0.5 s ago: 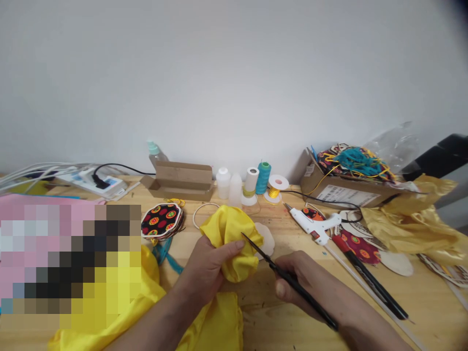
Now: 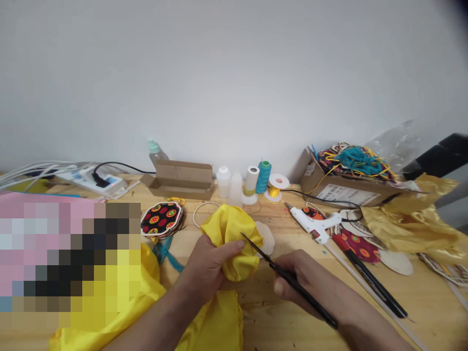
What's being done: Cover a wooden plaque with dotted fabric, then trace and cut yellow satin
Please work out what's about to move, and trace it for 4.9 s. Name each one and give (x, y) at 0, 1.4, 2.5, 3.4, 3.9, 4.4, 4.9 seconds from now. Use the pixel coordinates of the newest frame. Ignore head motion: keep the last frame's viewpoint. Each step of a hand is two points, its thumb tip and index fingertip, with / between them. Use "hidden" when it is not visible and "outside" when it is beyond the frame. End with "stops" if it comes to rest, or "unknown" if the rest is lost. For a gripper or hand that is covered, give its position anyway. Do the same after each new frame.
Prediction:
black scissors: (282, 273) (289, 262) (287, 266) (288, 268) stops
left hand: (249, 241)/(244, 225) (219, 216)/(231, 212) (242, 230)/(236, 215) (247, 237)/(242, 220) (246, 237)/(241, 219) (246, 235)/(241, 218) (250, 241)/(246, 223)
right hand: (267, 289)/(290, 293) (270, 276)/(299, 277) (271, 282)/(298, 285) (274, 277)/(289, 290) (272, 281)/(300, 289) (272, 284)/(300, 288) (280, 285)/(294, 297)

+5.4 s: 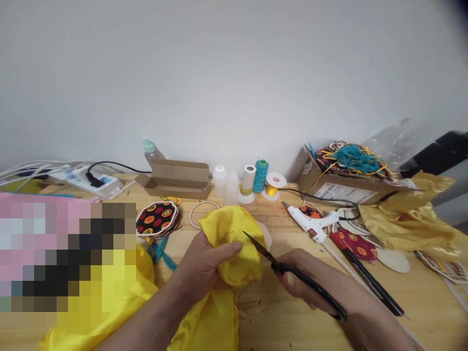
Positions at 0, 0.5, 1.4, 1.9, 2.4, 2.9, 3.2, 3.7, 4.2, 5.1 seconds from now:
yellow satin fabric: (230, 233) (229, 234) (230, 239) (230, 238) (229, 233) (229, 232) (226, 231) (231, 235) (232, 238) (239, 245)
black scissors: (285, 268) (284, 270) (284, 271) (284, 270) (285, 269) (285, 268) (281, 266) (285, 270) (287, 273) (293, 274)
left hand: (245, 244)/(242, 226) (246, 245)/(244, 228) (246, 249)/(246, 232) (246, 250)/(245, 234) (242, 240)/(240, 226) (243, 240)/(241, 225) (242, 241)/(241, 226) (246, 244)/(244, 229) (250, 252)/(247, 233) (252, 263)/(252, 244)
right hand: (281, 278)/(296, 294) (277, 284)/(294, 297) (275, 284)/(302, 292) (271, 287)/(300, 290) (270, 284)/(298, 288) (274, 288)/(297, 288) (271, 288)/(294, 287) (275, 295)/(297, 288) (274, 301)/(303, 291) (285, 311)/(301, 302)

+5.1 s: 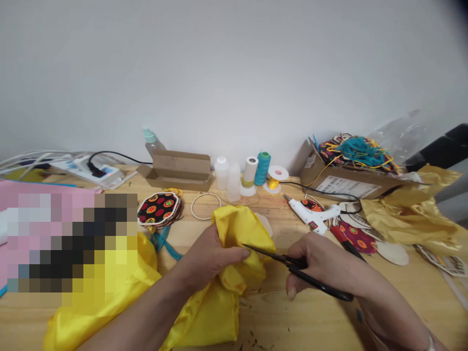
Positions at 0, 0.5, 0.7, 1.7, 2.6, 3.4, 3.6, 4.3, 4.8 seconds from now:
yellow satin fabric: (240, 234) (240, 232) (239, 230) (237, 227) (249, 242) (259, 240) (251, 245) (251, 237) (247, 240)
black scissors: (293, 263) (302, 266) (296, 270) (287, 255) (284, 223) (298, 214) (295, 214) stops
left hand: (253, 251)/(253, 233) (251, 249)/(249, 230) (248, 246)/(246, 230) (247, 241)/(245, 226) (251, 249)/(257, 224) (260, 254)/(265, 235) (249, 241)/(259, 229) (233, 232)/(250, 220) (241, 236)/(245, 211)
right hand: (284, 297)/(300, 290) (304, 314)/(321, 282) (293, 299)/(312, 285) (286, 283)/(296, 271) (263, 241)/(276, 234) (270, 221)/(282, 219) (269, 223)/(281, 220) (265, 224)/(276, 222) (272, 217)/(279, 217)

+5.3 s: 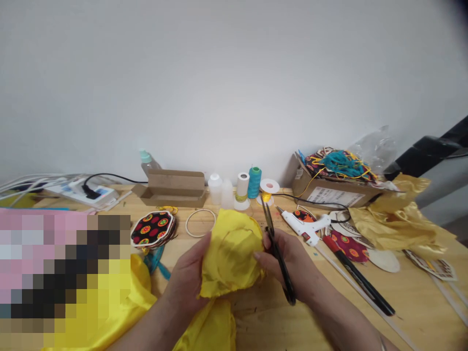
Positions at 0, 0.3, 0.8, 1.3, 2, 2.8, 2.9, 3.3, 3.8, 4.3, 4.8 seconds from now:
yellow satin fabric: (233, 252) (237, 246) (236, 243) (230, 239) (224, 238) (217, 237) (217, 238) (220, 240) (221, 241) (222, 240) (226, 242)
black scissors: (275, 245) (285, 231) (285, 232) (279, 237) (276, 254) (272, 259) (272, 260) (272, 261) (273, 259) stops
left hand: (215, 233)/(237, 229) (180, 283)/(243, 235) (265, 304)/(263, 251) (221, 243)/(240, 224) (217, 229)/(224, 215) (210, 231)/(218, 219) (210, 231)/(219, 219) (214, 233)/(224, 223) (215, 234)/(225, 224) (218, 235)/(227, 227) (224, 237)/(230, 228)
right hand: (255, 254)/(268, 250) (260, 239)/(270, 240) (257, 241)/(267, 240) (252, 250)/(263, 247) (256, 264)/(271, 265) (259, 262)/(275, 280) (257, 262)/(274, 281) (258, 262)/(268, 277) (261, 259)/(277, 278) stops

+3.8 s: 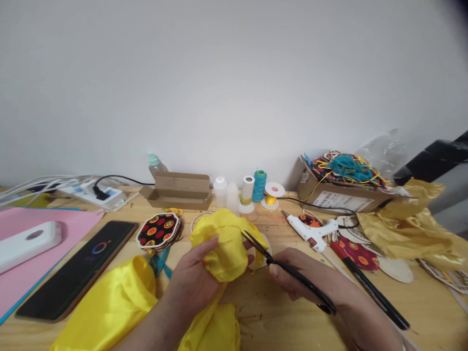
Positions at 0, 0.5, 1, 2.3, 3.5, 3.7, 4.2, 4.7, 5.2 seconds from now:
yellow satin fabric: (227, 244) (228, 243) (231, 245) (226, 235) (227, 235) (227, 235) (226, 235) (224, 232) (221, 231)
left hand: (221, 236)/(231, 226) (224, 238)/(233, 230) (230, 240)/(236, 231) (238, 241)/(236, 232) (238, 241)/(240, 234) (238, 242)/(241, 235) (238, 241)/(239, 233) (233, 240)/(232, 231) (232, 234)/(231, 227)
right hand: (268, 264)/(283, 284) (267, 266)/(285, 288) (266, 263)/(283, 286) (263, 267)/(278, 289) (260, 267)/(280, 287) (259, 262)/(280, 280) (258, 263)/(281, 284) (257, 272)/(282, 288) (256, 271)/(284, 289)

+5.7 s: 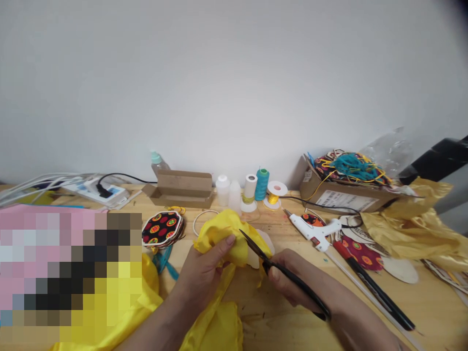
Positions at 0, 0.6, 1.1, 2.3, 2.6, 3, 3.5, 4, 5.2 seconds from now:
right hand: (263, 269)/(284, 285) (265, 269)/(287, 284) (270, 269)/(288, 291) (266, 270)/(285, 290) (267, 272)/(282, 289) (268, 273)/(282, 289) (266, 269)/(289, 289) (268, 276)/(293, 288) (265, 276)/(279, 291)

